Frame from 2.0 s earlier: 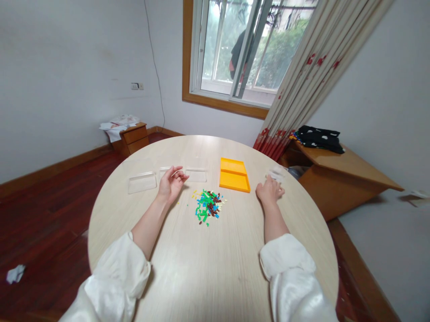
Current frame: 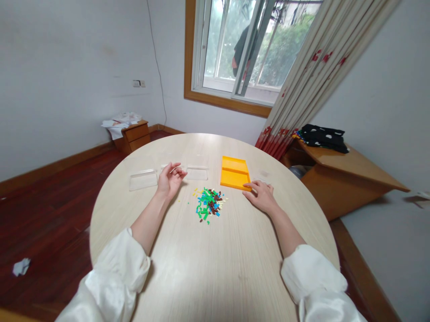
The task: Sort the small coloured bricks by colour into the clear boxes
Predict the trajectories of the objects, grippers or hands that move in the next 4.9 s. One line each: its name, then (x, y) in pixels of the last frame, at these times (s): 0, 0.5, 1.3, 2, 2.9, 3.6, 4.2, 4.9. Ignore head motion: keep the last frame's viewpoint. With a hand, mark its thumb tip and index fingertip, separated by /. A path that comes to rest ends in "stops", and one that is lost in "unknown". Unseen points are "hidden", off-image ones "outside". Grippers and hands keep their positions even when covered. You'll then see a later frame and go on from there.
open yellow plastic case: (235, 174) (247, 179) (264, 187) stops
clear plastic box with white label: (263, 185) hidden hidden (288, 212) stops
pile of small coloured bricks: (209, 203) (209, 203) (209, 203) (214, 204) (211, 207) (202, 209) (199, 203) (206, 206)
left hand: (171, 162)/(178, 165) (157, 158)/(162, 162) (191, 222)/(180, 195) (221, 225)/(216, 192) (211, 197)/(213, 198) (191, 178)/(194, 182) (196, 181)/(198, 187) (206, 185)/(208, 187)
right hand: (248, 191)/(247, 186) (257, 198)/(262, 199) (268, 205)/(274, 207) (249, 203)/(255, 192) (217, 186)/(208, 184) (192, 219)/(195, 197) (201, 202)/(203, 205) (213, 190)/(211, 196)

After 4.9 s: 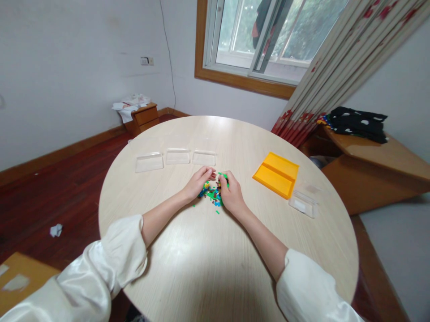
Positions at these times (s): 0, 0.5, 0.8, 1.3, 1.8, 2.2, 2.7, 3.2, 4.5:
left hand: (213, 170)/(215, 173) (213, 169)/(214, 172) (213, 195)/(215, 166) (216, 210)/(223, 178) (219, 202)/(225, 179) (218, 189)/(222, 181) (216, 184)/(217, 181) (201, 162)/(207, 163) (213, 173)/(215, 172)
right hand: (221, 176)/(218, 182) (224, 176)/(222, 185) (215, 190)/(217, 175) (207, 194)/(209, 184) (212, 184)/(212, 187) (218, 180)/(221, 188) (224, 178)/(225, 187) (204, 224)/(205, 186) (221, 182)/(222, 195)

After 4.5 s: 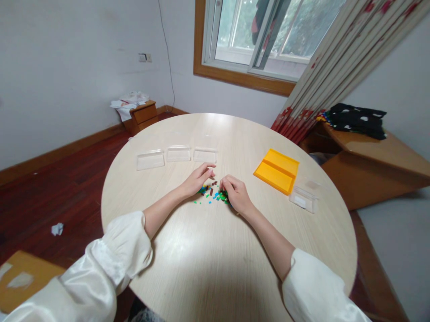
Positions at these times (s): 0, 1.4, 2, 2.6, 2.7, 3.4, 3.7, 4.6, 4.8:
left hand: (214, 169)/(216, 168) (214, 166)/(218, 168) (212, 165)/(215, 169) (198, 206)/(215, 177) (194, 209)/(212, 179) (211, 198)/(216, 189) (216, 195)/(220, 191) (212, 184)/(216, 185) (210, 185)/(217, 185)
right hand: (223, 178)/(223, 191) (206, 190)/(207, 181) (213, 183)/(214, 190) (219, 183)/(220, 187) (226, 180)/(224, 184) (229, 192)/(225, 191) (218, 200)/(218, 187) (227, 186)/(220, 184) (228, 185)/(220, 182)

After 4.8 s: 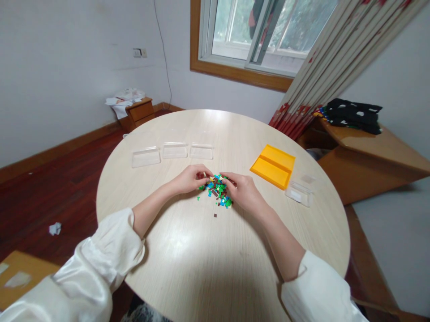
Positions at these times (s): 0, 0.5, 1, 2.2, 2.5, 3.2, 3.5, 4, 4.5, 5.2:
open yellow plastic case: (273, 166) (273, 166) (273, 166) (273, 166) (270, 166) (267, 165) (266, 163) (256, 157) (244, 156) (241, 155)
clear plastic box: (175, 150) (175, 150) (175, 150) (175, 150) (176, 149) (178, 149) (180, 149) (183, 152) stops
left hand: (207, 180)/(213, 180) (203, 201)/(216, 174) (208, 190)/(213, 188) (192, 161)/(196, 158) (189, 161)/(190, 150) (193, 163)/(194, 154) (195, 164)/(196, 156) (193, 162)/(196, 161) stops
right hand: (224, 180)/(216, 178) (225, 208)/(222, 181) (223, 193)/(219, 190) (251, 179)/(250, 173) (286, 185)/(280, 174) (268, 187)/(268, 181) (260, 182)/(265, 180) (262, 179)/(263, 182) (255, 178)/(254, 179) (252, 176)/(250, 177)

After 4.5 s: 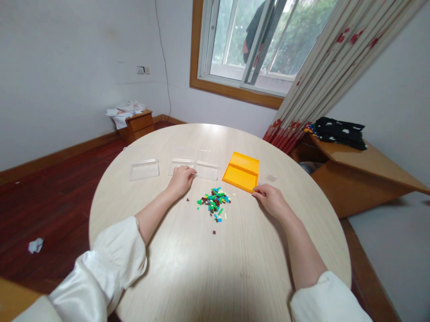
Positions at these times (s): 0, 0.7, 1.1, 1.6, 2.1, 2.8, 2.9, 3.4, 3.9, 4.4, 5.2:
open yellow plastic case: (242, 172) (239, 170) (240, 170) (240, 170) (240, 169) (249, 169) stops
clear plastic box: (144, 170) (144, 170) (144, 170) (141, 168) (156, 168) (164, 168) stops
clear plastic box: (182, 166) (183, 168) (183, 166) (185, 167) (185, 167) (191, 167) (191, 167) (193, 165) (191, 165) (191, 166) (191, 169)
clear plastic box: (207, 171) (208, 170) (208, 169) (208, 169) (208, 169) (214, 164) (213, 164) (214, 163) (214, 163) (215, 169) (215, 172)
left hand: (192, 175)/(196, 175) (194, 174)/(198, 174) (193, 174)/(197, 169) (167, 177)/(165, 163) (175, 173)/(178, 172) (181, 174)/(183, 175) (181, 174)/(182, 175) (190, 172)/(192, 165) (208, 174)/(209, 168) (204, 177)/(205, 173) (179, 169)/(180, 163)
right hand: (253, 193)/(252, 194) (250, 191)/(249, 192) (250, 191)/(248, 192) (251, 190)/(248, 191) (251, 190)/(248, 191) (261, 188)/(257, 189) (261, 188)/(257, 189) (261, 188)/(257, 190) (259, 189)/(256, 189) (261, 190)/(257, 190) (257, 186)/(252, 185)

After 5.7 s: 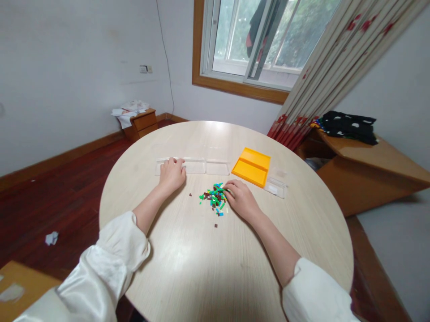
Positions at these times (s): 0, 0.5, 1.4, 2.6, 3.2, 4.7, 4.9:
left hand: (183, 168)/(183, 162) (216, 188)/(217, 186) (207, 174)/(203, 178) (207, 183)/(211, 179) (211, 186)/(213, 180) (168, 159)/(172, 159) (186, 164)/(189, 162)
right hand: (225, 191)/(221, 191) (223, 189)/(224, 193) (224, 192)/(213, 189) (219, 199)/(214, 197) (219, 196)/(215, 196) (225, 189)/(220, 186) (225, 188)/(225, 187)

